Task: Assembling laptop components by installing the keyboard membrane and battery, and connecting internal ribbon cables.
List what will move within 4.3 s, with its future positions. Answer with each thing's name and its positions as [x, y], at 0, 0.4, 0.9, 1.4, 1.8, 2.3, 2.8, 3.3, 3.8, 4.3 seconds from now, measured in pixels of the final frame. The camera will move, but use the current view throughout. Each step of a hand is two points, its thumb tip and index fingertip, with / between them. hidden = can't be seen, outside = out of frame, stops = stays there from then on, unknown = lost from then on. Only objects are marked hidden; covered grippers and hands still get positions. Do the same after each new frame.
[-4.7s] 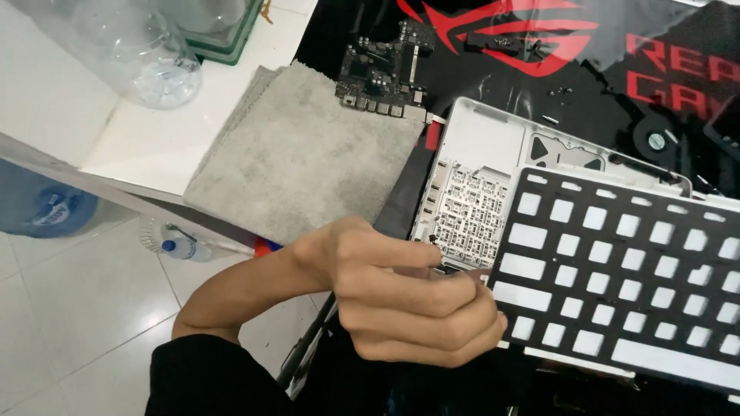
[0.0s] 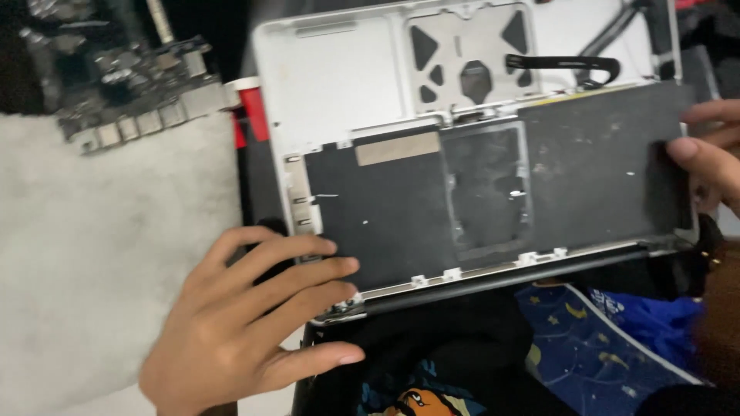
black keyboard backlight membrane sheet: [495, 191] [504, 194] [513, 190] [532, 177] [496, 190] [478, 190] [470, 199] stops
left hand: [368, 344]/[355, 292] [380, 342]/[369, 291] [389, 340]/[418, 286] [586, 239]/[603, 155] [552, 159]/[557, 133] [457, 149]/[451, 95] [455, 158]/[438, 100] [457, 156]/[440, 86] [450, 143]/[437, 89] [454, 142]/[438, 92]

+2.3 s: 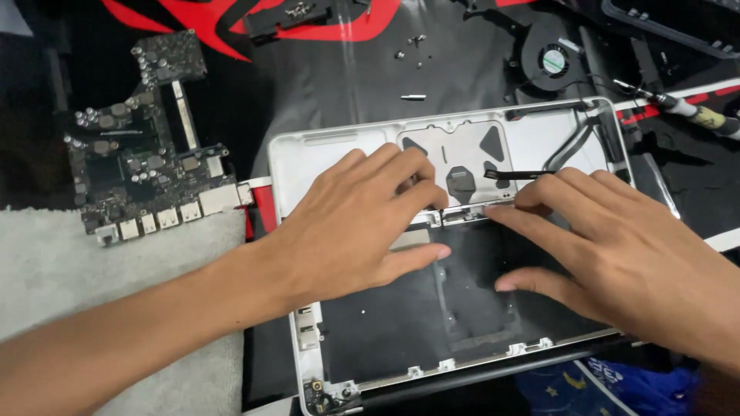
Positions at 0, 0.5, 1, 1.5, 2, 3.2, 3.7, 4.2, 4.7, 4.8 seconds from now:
black keyboard backlight membrane sheet: [462, 289] [460, 296] [458, 294] [458, 292] [460, 290] [463, 300] [460, 303] [467, 294] [459, 285] [461, 284]
left hand: [443, 252]/[436, 205] [441, 258]/[425, 211] [443, 257]/[426, 200] [437, 244]/[424, 201] [440, 243]/[425, 202] [397, 253]/[416, 232] [397, 266]/[412, 230] [431, 261]/[420, 220] [445, 305]/[438, 274] [450, 305]/[441, 277]
right hand: [501, 286]/[491, 212] [483, 276]/[496, 224] [487, 276]/[460, 232] [491, 289]/[469, 233] [513, 299]/[491, 225] [440, 373]/[378, 305] [431, 390]/[375, 315] [473, 368]/[458, 275] [463, 357]/[474, 264] [463, 357]/[477, 264]

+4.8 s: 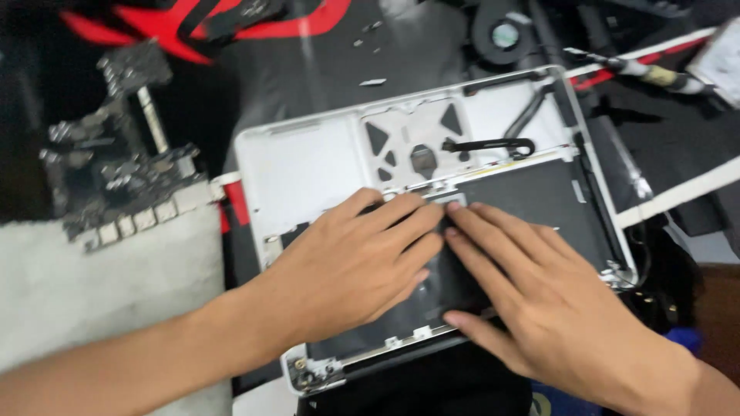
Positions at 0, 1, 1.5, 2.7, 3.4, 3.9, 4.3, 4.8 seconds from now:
left hand: [427, 273]/[415, 247] [447, 313]/[463, 250] [444, 313]/[475, 258] [463, 324]/[491, 255] [464, 336]/[502, 260] [457, 332]/[485, 256] [439, 371]/[450, 264] [424, 359]/[419, 264]
right hand: [445, 322]/[449, 231] [546, 280]/[512, 228] [503, 362]/[503, 281] [525, 290]/[559, 249] [503, 275]/[551, 233] [505, 283]/[553, 180] [501, 282]/[507, 190] [504, 273]/[450, 220]

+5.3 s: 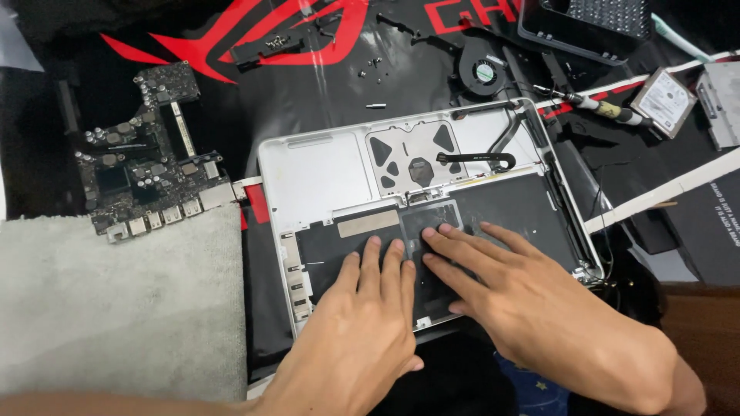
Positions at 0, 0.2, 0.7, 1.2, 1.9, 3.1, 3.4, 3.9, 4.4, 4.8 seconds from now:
left hand: [420, 362]/[411, 259] [416, 350]/[411, 260] [405, 358]/[381, 258] [387, 315]/[381, 257] [366, 306]/[364, 270] [342, 303]/[348, 272] [328, 310]/[339, 273] [346, 320]/[346, 288] [353, 318]/[352, 283] [363, 310]/[354, 285]
right hand: [450, 306]/[426, 256] [450, 310]/[425, 258] [447, 310]/[427, 260] [406, 298]/[371, 248] [381, 296]/[315, 252] [390, 286]/[311, 245] [400, 284]/[314, 253] [316, 307]/[286, 285] [297, 300]/[296, 281] [291, 301]/[300, 278]

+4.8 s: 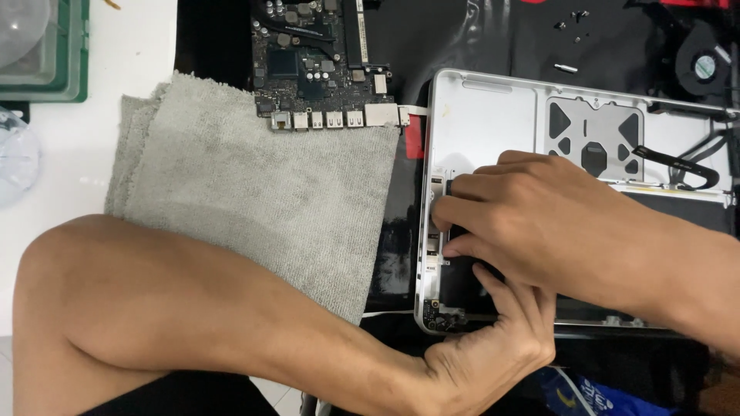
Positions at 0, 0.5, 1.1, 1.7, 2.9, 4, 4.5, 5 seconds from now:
black keyboard backlight membrane sheet: [590, 253] [590, 253] [590, 253] [590, 253] [590, 253] [598, 270] stops
left hand: [512, 288]/[507, 259] [512, 289]/[518, 265] [523, 324]/[572, 245] [579, 392]/[501, 268] [602, 381]/[579, 256] [591, 240]/[611, 194] [615, 219]/[609, 208] [600, 249]/[608, 193]
right hand: [443, 254]/[456, 233] [510, 269]/[476, 251] [675, 275]/[627, 224] [657, 268]/[634, 217] [645, 257]/[656, 204] [614, 252]/[629, 211] [616, 249]/[627, 205] [619, 250]/[632, 206]

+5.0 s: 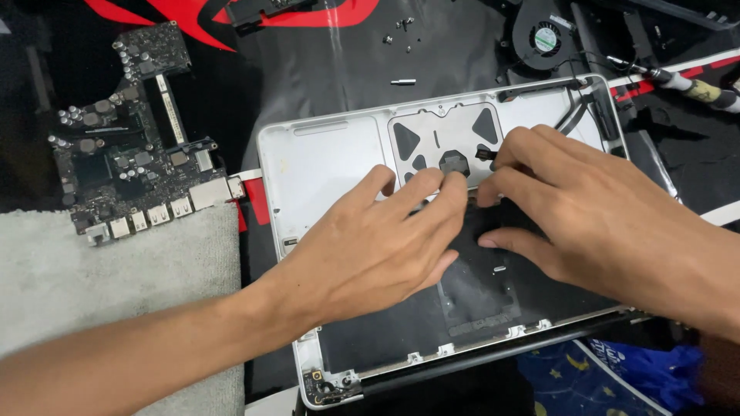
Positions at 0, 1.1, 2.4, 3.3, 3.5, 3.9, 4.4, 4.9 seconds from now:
left hand: [459, 251]/[444, 195] [459, 247]/[442, 205] [462, 248]/[418, 176] [449, 245]/[410, 185] [453, 245]/[410, 183] [508, 411]/[505, 281] [487, 392]/[492, 286] outside/[476, 288]
right hand: [492, 241]/[486, 195] [494, 224]/[477, 210] [517, 270]/[526, 213] [512, 348]/[528, 254] [500, 369]/[520, 280] [521, 330]/[518, 270] [499, 375]/[599, 227] [509, 307]/[595, 192]

